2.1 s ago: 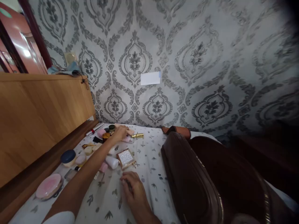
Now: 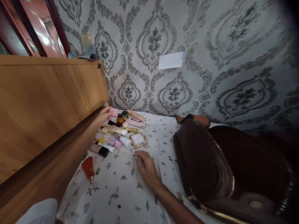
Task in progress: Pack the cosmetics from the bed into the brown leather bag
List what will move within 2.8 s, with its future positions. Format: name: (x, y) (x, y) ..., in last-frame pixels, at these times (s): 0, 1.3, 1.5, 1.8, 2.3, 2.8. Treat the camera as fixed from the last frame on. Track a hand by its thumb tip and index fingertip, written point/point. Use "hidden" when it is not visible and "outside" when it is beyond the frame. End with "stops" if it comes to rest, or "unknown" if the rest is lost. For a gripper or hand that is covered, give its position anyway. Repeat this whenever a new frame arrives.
pink jar: (113, 113) (122, 162) stops
square gold glitter compact: (138, 140) (142, 141) (146, 143) (153, 154) (160, 169) (160, 167)
left hand: (115, 112)/(115, 111) (143, 149)/(143, 136) (148, 150)/(145, 137) (142, 147)/(160, 159) (151, 162)/(160, 162) (160, 176)/(153, 155)
right hand: (137, 157)/(132, 157) (143, 162)/(139, 162) (151, 166)/(146, 161) (163, 177)/(158, 160) (175, 178)/(161, 162) (175, 177)/(163, 169)

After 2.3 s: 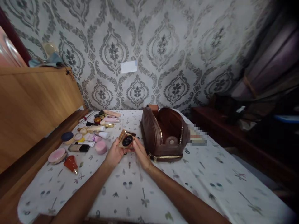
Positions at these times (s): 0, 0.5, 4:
left hand: (120, 137)/(127, 137) (128, 146)/(122, 133) (151, 135)/(165, 127)
right hand: (133, 140)/(127, 136) (133, 139)/(128, 139) (152, 126)/(156, 121)

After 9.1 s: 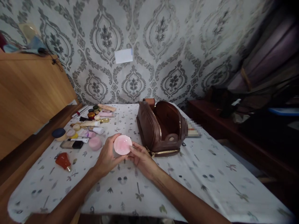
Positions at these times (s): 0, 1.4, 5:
flat round pink compact: (123, 145) (171, 138) hidden
left hand: (126, 152)/(119, 135) (149, 144)/(147, 123) (160, 145)/(168, 141)
right hand: (129, 146)/(126, 143) (144, 148)/(150, 124) unknown

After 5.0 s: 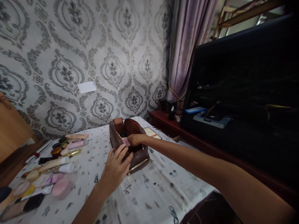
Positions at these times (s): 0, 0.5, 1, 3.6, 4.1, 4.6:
peach cosmetic tube: (78, 136) (78, 136) (78, 136) (78, 136) (85, 135) (96, 133)
left hand: (128, 160)/(133, 154) (127, 162)/(132, 153) (105, 170)/(110, 159) (68, 141)/(67, 138) (85, 136)/(85, 133) (90, 135)/(93, 135)

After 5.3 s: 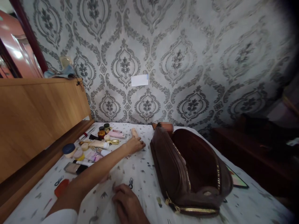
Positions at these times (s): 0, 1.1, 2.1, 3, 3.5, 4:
pink jar: (105, 178) hidden (95, 174) (113, 181) (112, 185) (113, 189)
peach cosmetic tube: (136, 135) (119, 159) stops
left hand: (141, 147)/(142, 147) (106, 177)/(106, 180) (97, 183)/(100, 170) (108, 164)/(119, 174) (110, 170)/(122, 178) unknown
right hand: (119, 203)/(111, 203) (116, 205)/(108, 209) (116, 205)/(107, 209) (111, 199)/(116, 199) (121, 189)/(119, 204) (116, 197)/(115, 193)

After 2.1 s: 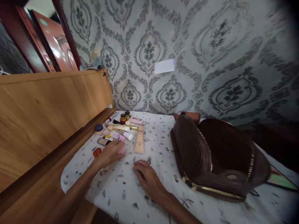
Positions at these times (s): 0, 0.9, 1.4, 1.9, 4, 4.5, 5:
pink jar: (121, 149) (135, 156) (135, 158) (136, 161) (186, 171) (175, 168) (163, 158)
left hand: (123, 154)/(125, 146) (132, 140)/(141, 150) (134, 145)/(143, 153) unknown
right hand: (138, 170)/(132, 171) (136, 164)/(139, 166) (144, 158)/(142, 169) (140, 163)/(138, 163) (194, 190)/(206, 164) (185, 185)/(190, 159) (171, 165)/(173, 152)

